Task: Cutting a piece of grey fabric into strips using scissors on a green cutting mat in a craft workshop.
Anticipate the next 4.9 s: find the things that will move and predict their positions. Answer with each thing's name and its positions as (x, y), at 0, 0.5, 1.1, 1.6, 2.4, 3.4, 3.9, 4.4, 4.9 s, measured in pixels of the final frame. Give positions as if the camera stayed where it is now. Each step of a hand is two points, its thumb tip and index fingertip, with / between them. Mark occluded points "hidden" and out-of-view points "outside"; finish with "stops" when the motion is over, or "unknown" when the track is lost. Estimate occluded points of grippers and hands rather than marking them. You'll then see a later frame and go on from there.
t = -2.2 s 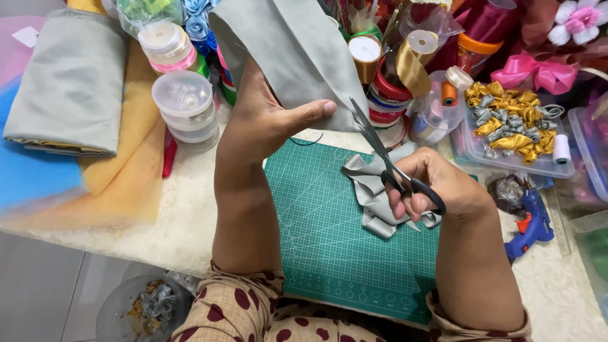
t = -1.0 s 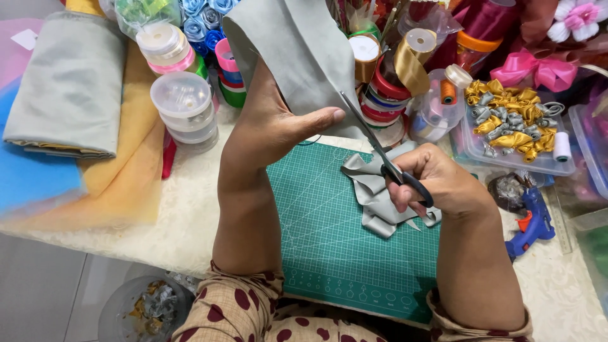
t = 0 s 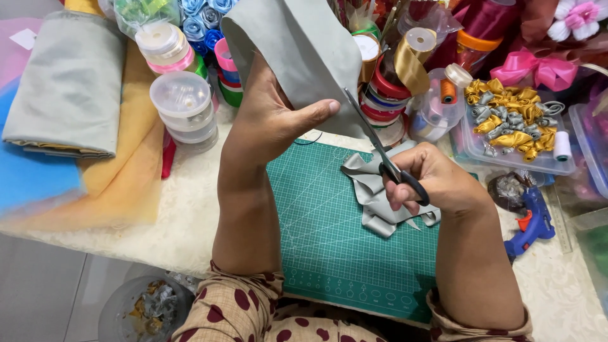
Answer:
piece of grey fabric: (299, 59) (321, 63) (312, 62) (303, 60) (317, 65) (325, 67) (301, 61) (314, 68) (328, 72)
left hand: (336, 101)/(303, 39) (352, 111)/(325, 41) (350, 108)/(319, 44) (337, 96)/(307, 37) (349, 105)/(316, 39) (355, 110)/(330, 51) (336, 90)/(312, 51) (346, 103)/(329, 72) (357, 114)/(351, 88)
right hand: (393, 196)/(394, 198) (400, 193)/(394, 195) (391, 190)/(395, 197) (386, 187)/(396, 195) (393, 193)/(391, 196) (391, 188)/(395, 195) (385, 187)/(392, 194) (389, 200)/(386, 194) (397, 198)/(387, 194)

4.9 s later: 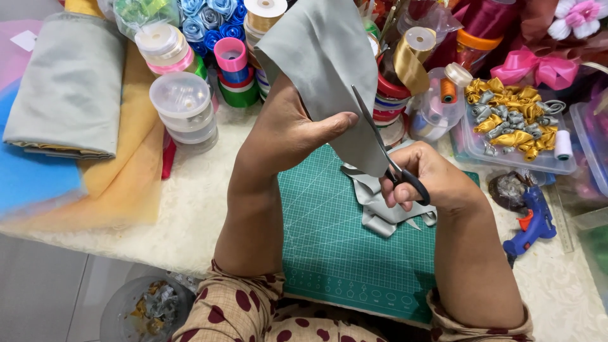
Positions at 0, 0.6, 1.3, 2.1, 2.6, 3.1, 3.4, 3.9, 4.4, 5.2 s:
piece of grey fabric: (327, 72) (327, 72) (314, 70) (323, 76) (317, 75) (320, 77) (328, 80) (329, 79) (319, 78) (336, 93)
left hand: (356, 114)/(349, 88) (354, 113)/(346, 79) (341, 103)/(325, 65) (350, 112)/(336, 73) (343, 103)/(328, 69) (347, 111)/(329, 68) (351, 122)/(347, 89) (348, 116)/(346, 78) (344, 101)/(337, 78) (327, 73)/(340, 65)
right hand: (396, 198)/(387, 193) (387, 190)/(395, 197) (392, 202)/(386, 195) (382, 197)/(396, 197) (380, 191)/(396, 197) (389, 202)/(387, 193) (385, 203)/(385, 191) (384, 200)/(391, 193) (377, 197)/(387, 193) (383, 197)/(382, 192)

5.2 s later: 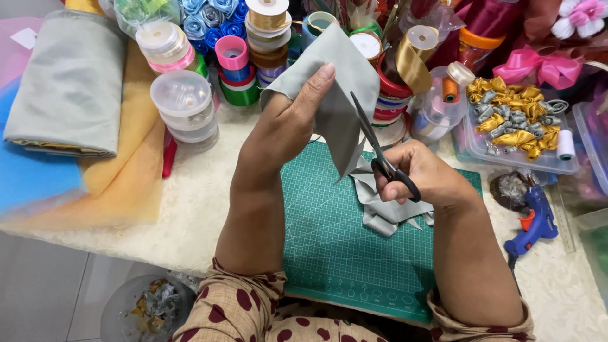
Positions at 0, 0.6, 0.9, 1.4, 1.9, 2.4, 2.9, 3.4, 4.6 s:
black-handled scissors: (380, 157) (379, 155) (378, 154) (378, 153) (379, 151) (377, 148) (376, 145) stops
piece of grey fabric: (338, 90) (340, 91) (340, 90) (330, 79) (345, 86) (350, 86) (349, 84) (335, 76) (351, 82)
left hand: (329, 70)/(342, 63) (334, 72)/(348, 62) (321, 87)/(333, 65) (305, 48)/(328, 46) (324, 54)/(347, 56) (335, 58)/(355, 54) (334, 59)/(355, 56) (306, 47)/(328, 44) (337, 57)/(356, 55)
right hand: (385, 195)/(384, 190) (378, 191)/(388, 193) (377, 189)/(386, 193) (372, 187)/(386, 192) (380, 193)/(381, 191) (375, 188)/(379, 189) (374, 184)/(381, 189) (366, 184)/(382, 190) (370, 181)/(377, 187)

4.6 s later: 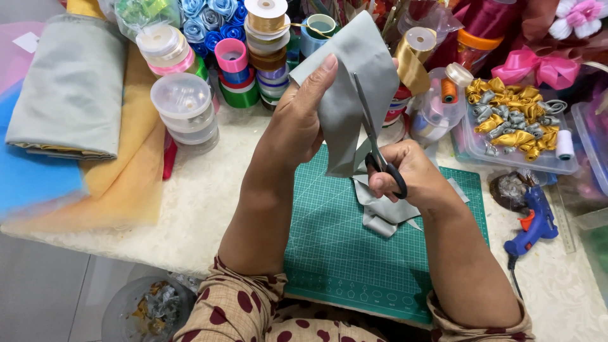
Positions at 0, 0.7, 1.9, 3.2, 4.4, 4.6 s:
piece of grey fabric: (350, 84) (326, 77) (351, 83) (353, 77) stops
left hand: (336, 59)/(355, 57) (298, 43)/(324, 43) (333, 57)/(345, 59) (324, 50)/(343, 43) (329, 55)/(340, 50) (328, 56)/(340, 49)
right hand: (370, 182)/(376, 188) (361, 187)/(372, 190) (365, 177)/(378, 186) (366, 183)/(369, 187) (356, 180)/(357, 180) (355, 180)/(358, 180)

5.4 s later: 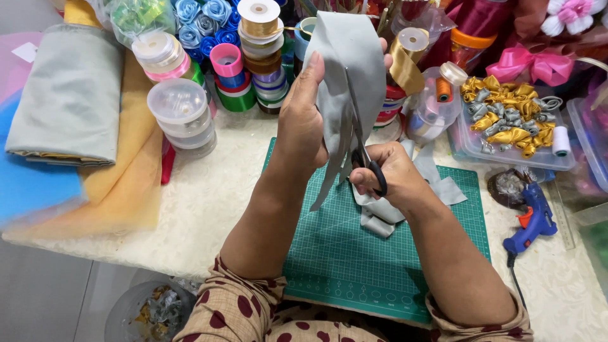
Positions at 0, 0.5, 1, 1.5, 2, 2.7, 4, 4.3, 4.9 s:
black-handled scissors: (360, 141) (359, 140) (368, 136) (375, 131) (374, 129) (386, 122) stops
piece of grey fabric: (348, 80) (347, 79) (362, 85) (374, 87) (375, 87) (388, 90) (397, 92) stops
left hand: (318, 58)/(334, 48) (322, 58)/(336, 50) (337, 66)/(347, 58) (352, 69)/(363, 53) (356, 71)/(389, 52) (375, 81)/(382, 58) (378, 83)/(392, 56) (378, 87)/(389, 60) (381, 89)/(390, 62)
right hand: (346, 177)/(359, 182) (345, 178)/(358, 182) (354, 176)/(363, 183) (364, 168)/(370, 182) (359, 164)/(372, 177) (369, 157)/(373, 171) (377, 155)/(374, 166) (378, 152)/(373, 165) (372, 149)/(371, 166)

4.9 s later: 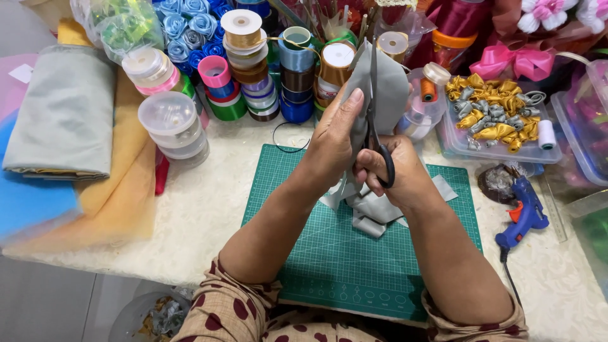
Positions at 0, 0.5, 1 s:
black-handled scissors: (371, 120) (372, 116) (424, 116)
piece of grey fabric: (376, 93) (377, 93) (366, 113)
left hand: (358, 92)/(367, 66) (360, 93)/(370, 67) (358, 90)/(379, 76)
right hand: (356, 151)/(357, 167) (352, 150)/(358, 168) (398, 141)/(411, 143)

